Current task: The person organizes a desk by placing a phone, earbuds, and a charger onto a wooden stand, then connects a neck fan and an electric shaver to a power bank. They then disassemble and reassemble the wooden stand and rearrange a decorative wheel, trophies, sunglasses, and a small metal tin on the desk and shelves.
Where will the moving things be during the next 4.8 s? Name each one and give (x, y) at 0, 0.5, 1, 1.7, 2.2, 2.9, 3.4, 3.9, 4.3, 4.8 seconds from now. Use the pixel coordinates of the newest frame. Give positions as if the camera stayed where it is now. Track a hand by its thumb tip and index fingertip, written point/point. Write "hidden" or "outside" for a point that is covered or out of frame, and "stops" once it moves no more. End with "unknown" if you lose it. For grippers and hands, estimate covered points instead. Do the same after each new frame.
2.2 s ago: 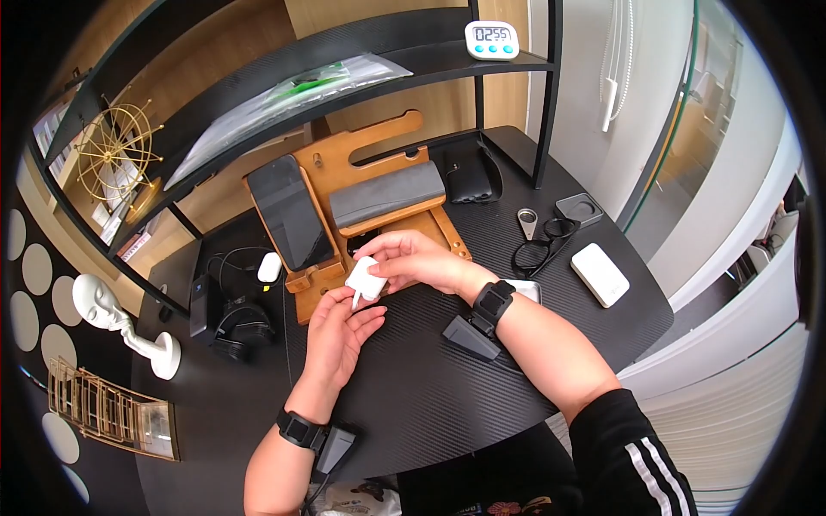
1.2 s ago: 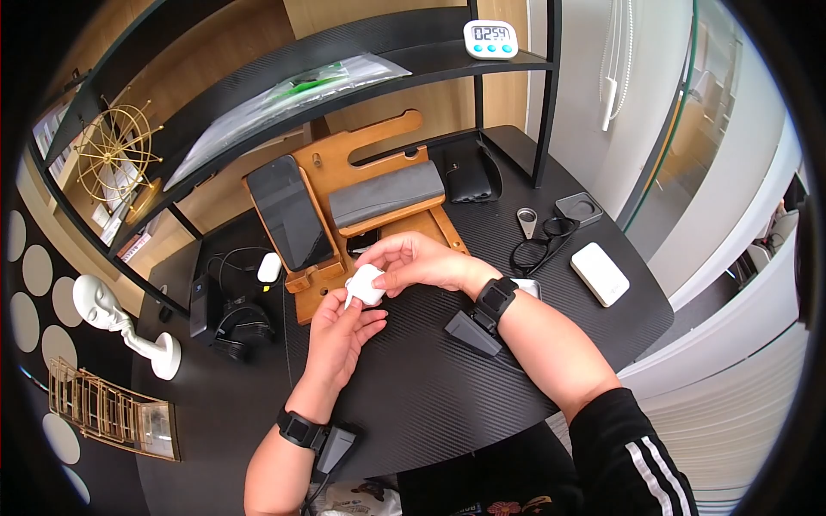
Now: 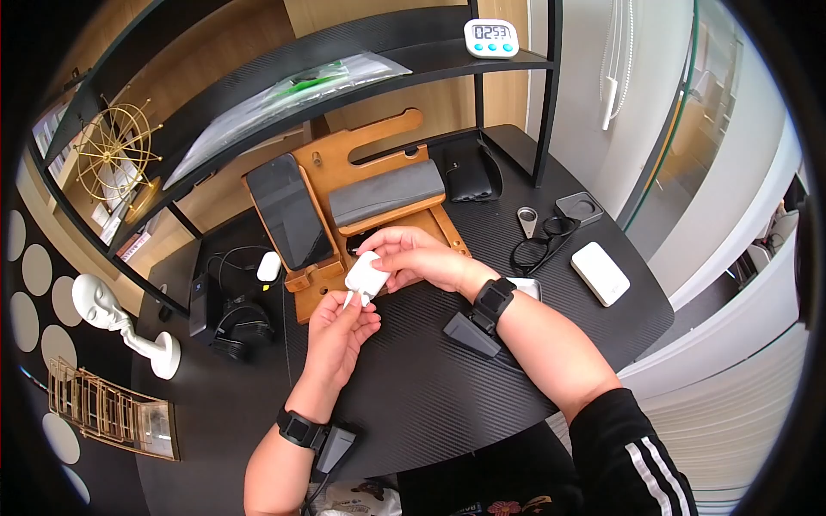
white earbud charging case: (366, 276) (395, 271) (383, 347) (397, 363) stops
white earbud: (348, 299) (327, 291) (324, 289) (189, 382) (188, 393) (188, 404) stops
white earbud: (365, 299) (341, 279) (339, 278) (199, 377) (198, 406) stops
black neck fan: (243, 328) (243, 328) (243, 328) (243, 328) (243, 328) (241, 328) (234, 348) (233, 359) stops
slotted wooden panel: (307, 267) (307, 267) (307, 267) (307, 267) (307, 267) (307, 267) (307, 267) (307, 267) (300, 234) (303, 239)
left hand: (354, 294)/(358, 300) (331, 289)/(334, 292) (330, 289)/(330, 288) (191, 380)/(193, 384) (188, 405)/(185, 405) (267, 348)/(245, 319) (258, 373)/(248, 357) (296, 273)/(251, 235) (317, 250)/(256, 219) (297, 241)/(282, 234)
right hand: (373, 263)/(360, 254) (385, 246)/(369, 250) (375, 323)/(367, 320) (374, 316)/(369, 316) (372, 316)/(365, 317) stops

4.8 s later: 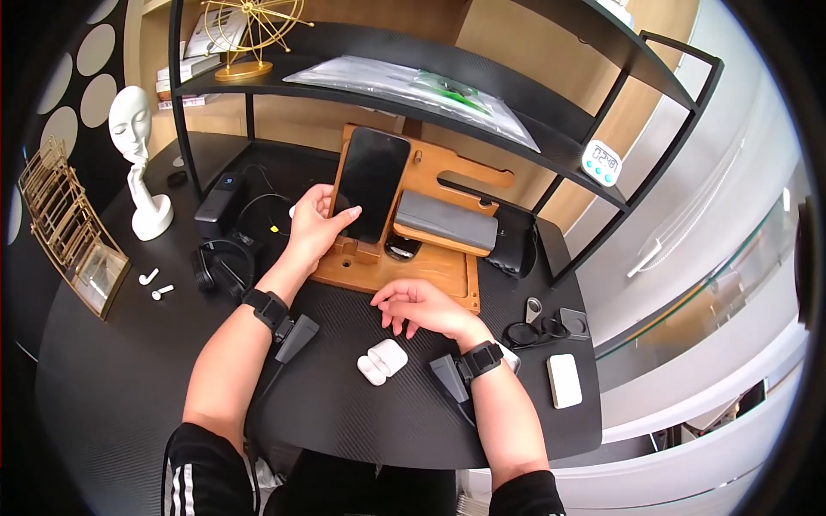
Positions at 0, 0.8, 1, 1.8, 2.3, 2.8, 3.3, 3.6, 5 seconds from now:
black smartphone: (370, 184) (443, 185) (375, 112) (383, 161) (227, 283) (110, 373) (94, 368) (89, 357) (89, 357)
slotted wooden panel: (363, 212) (415, 178) (342, 136) (417, 202) (308, 276) (174, 356) (165, 347) (157, 330) (157, 330)
small notched wooden bracket: (355, 250) (355, 282) (355, 295) (335, 327) stops
left hand: (358, 210)/(349, 194) (413, 214)/(389, 197) (366, 159)/(338, 148) (371, 172)/(376, 165) (205, 287)/(226, 266) (102, 382)/(110, 362) (92, 377)/(98, 361) (74, 376)/(61, 357) (425, 243)/(427, 196)
right hand: (388, 308)/(374, 305) (413, 240)/(400, 253) (385, 272)/(380, 279) (482, 224)/(417, 230) (338, 295)/(321, 296) (188, 361)/(186, 362) (191, 367)/(190, 345) (189, 393)/(184, 342) (351, 407)/(341, 409)

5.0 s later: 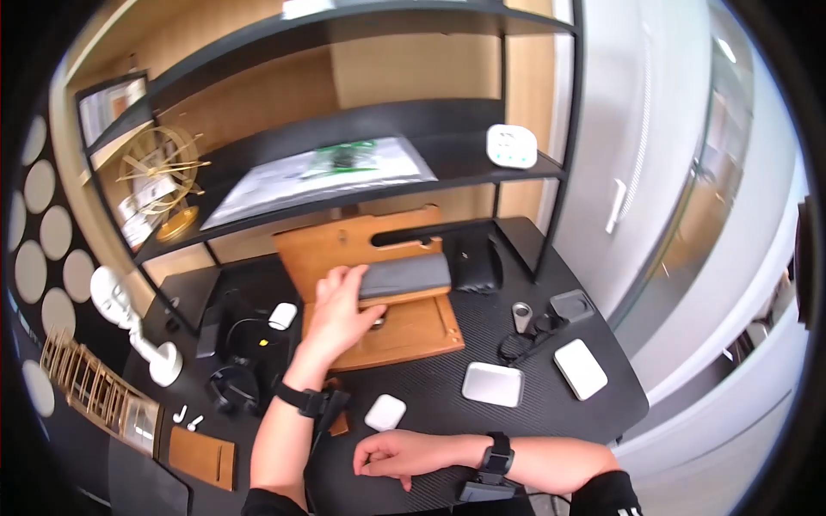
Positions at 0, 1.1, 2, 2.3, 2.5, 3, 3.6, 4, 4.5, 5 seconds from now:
gray glasses case: (404, 276) (402, 279) (462, 347) (452, 359) (454, 362) (456, 358) (457, 357) (451, 351) (439, 355) (430, 361)
left hand: (378, 310)/(362, 267) (374, 306)/(359, 270) (421, 393)/(405, 342) (411, 397)/(401, 360) (414, 388)/(406, 365) (420, 419)/(414, 359) (410, 416)/(417, 355) (394, 395)/(403, 351) (369, 353)/(383, 330) (395, 395)/(385, 379)
right hand: (362, 472)/(358, 475) (368, 460)/(358, 460) (426, 351)/(392, 362) (411, 371)/(384, 383) (418, 366)/(389, 387) (418, 385)/(399, 373) (412, 382)/(395, 376) (418, 375)/(398, 373) (403, 397)/(394, 375) (400, 408)/(390, 380)

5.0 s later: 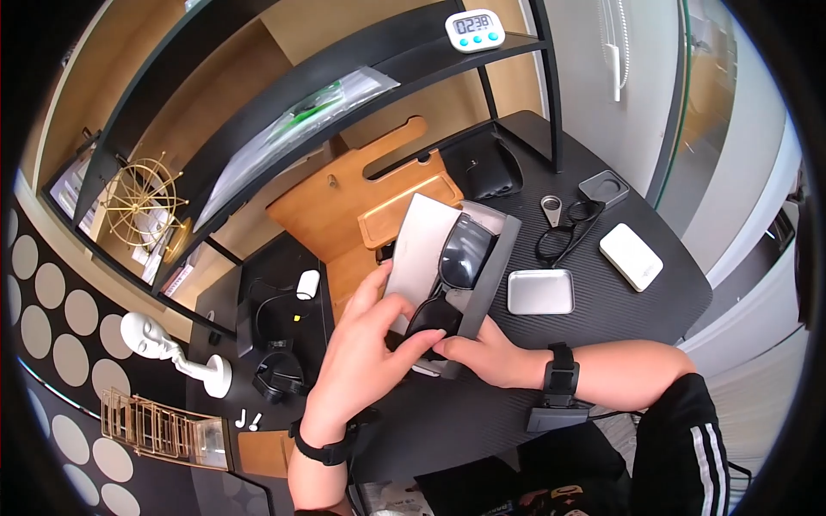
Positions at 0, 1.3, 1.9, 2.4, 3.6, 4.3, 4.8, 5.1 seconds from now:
gray glasses case: (452, 281) (445, 276) (380, 388) outside outside outside outside hidden
dark sunglasses: (450, 284) (331, 413) stops
wooden tray shelf: (398, 210) (398, 210) (398, 210) (398, 210) (408, 207) (458, 339) (496, 375) (516, 359)
left hand: (423, 331)/(409, 315) (308, 438)/(280, 416) (324, 412)/(306, 374) outside (373, 231)/(369, 224) (411, 327)/(420, 317) (464, 343)/(474, 327) (491, 337)/(482, 305)
right hand: (434, 344)/(415, 315) (435, 353)/(414, 331) (441, 436)/(400, 407) (430, 447)/(400, 442) (420, 418)/(402, 417) (501, 496)/(496, 481) (475, 345)/(516, 345) (488, 307)/(517, 299)

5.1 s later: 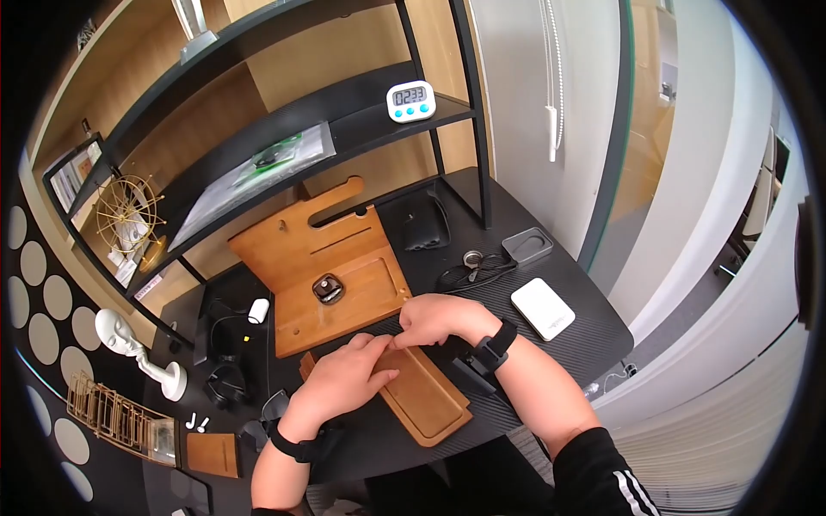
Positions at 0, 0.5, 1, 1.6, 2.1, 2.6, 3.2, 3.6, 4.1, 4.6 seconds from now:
compact electric shaver: (328, 289) (328, 289) (334, 293) (356, 292) (365, 302) (372, 313) (376, 308) (420, 263) hidden hidden
silver shaver head cap: hidden hidden hidden hidden (370, 296) (370, 307) (350, 294) (362, 347) (364, 344) (366, 340)
left hand: (391, 371)/(388, 344) (345, 310)/(327, 273) (336, 307)/(331, 280) (361, 306)/(346, 271) (363, 316)/(358, 273) (367, 323)/(363, 299) (342, 290)/(345, 295) (352, 339)/(347, 343) (349, 341)/(349, 341) (354, 346)/(349, 344)
right hand: (395, 346)/(423, 342) (360, 343)/(383, 342) (355, 340)/(378, 338) (372, 281)/(374, 315) (357, 311)/(363, 311) (362, 338)/(355, 315) (360, 327)/(361, 306) (404, 269)/(434, 241) (402, 279)/(403, 258) (400, 281)/(424, 255)

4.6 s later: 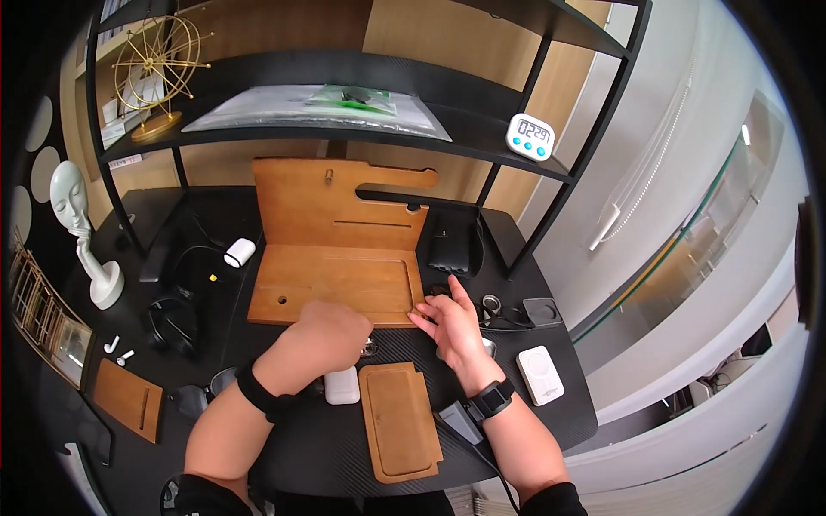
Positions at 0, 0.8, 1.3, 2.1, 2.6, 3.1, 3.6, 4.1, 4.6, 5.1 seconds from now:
black charging cable: (195, 248) (195, 248) (195, 248) (195, 248) (195, 248) (195, 248) (201, 257) (205, 257) (203, 248) (212, 235)
left hand: (355, 346)/(348, 341) (399, 347)/(385, 315) (448, 383)/(457, 306) (282, 399)/(268, 321) (173, 350)/(161, 305) (187, 362)/(182, 322) (192, 363)/(187, 326) (197, 367)/(188, 328) (196, 367)/(186, 333) (182, 369)/(178, 336)
right hand: (431, 298)/(452, 280) (438, 287)/(431, 269) (402, 348)/(407, 259) (403, 317)/(373, 301) (204, 322)/(205, 318) (179, 300)/(181, 293) (184, 304)/(190, 295) (186, 302)/(191, 296) (180, 297)/(190, 294) (183, 281)/(194, 283)

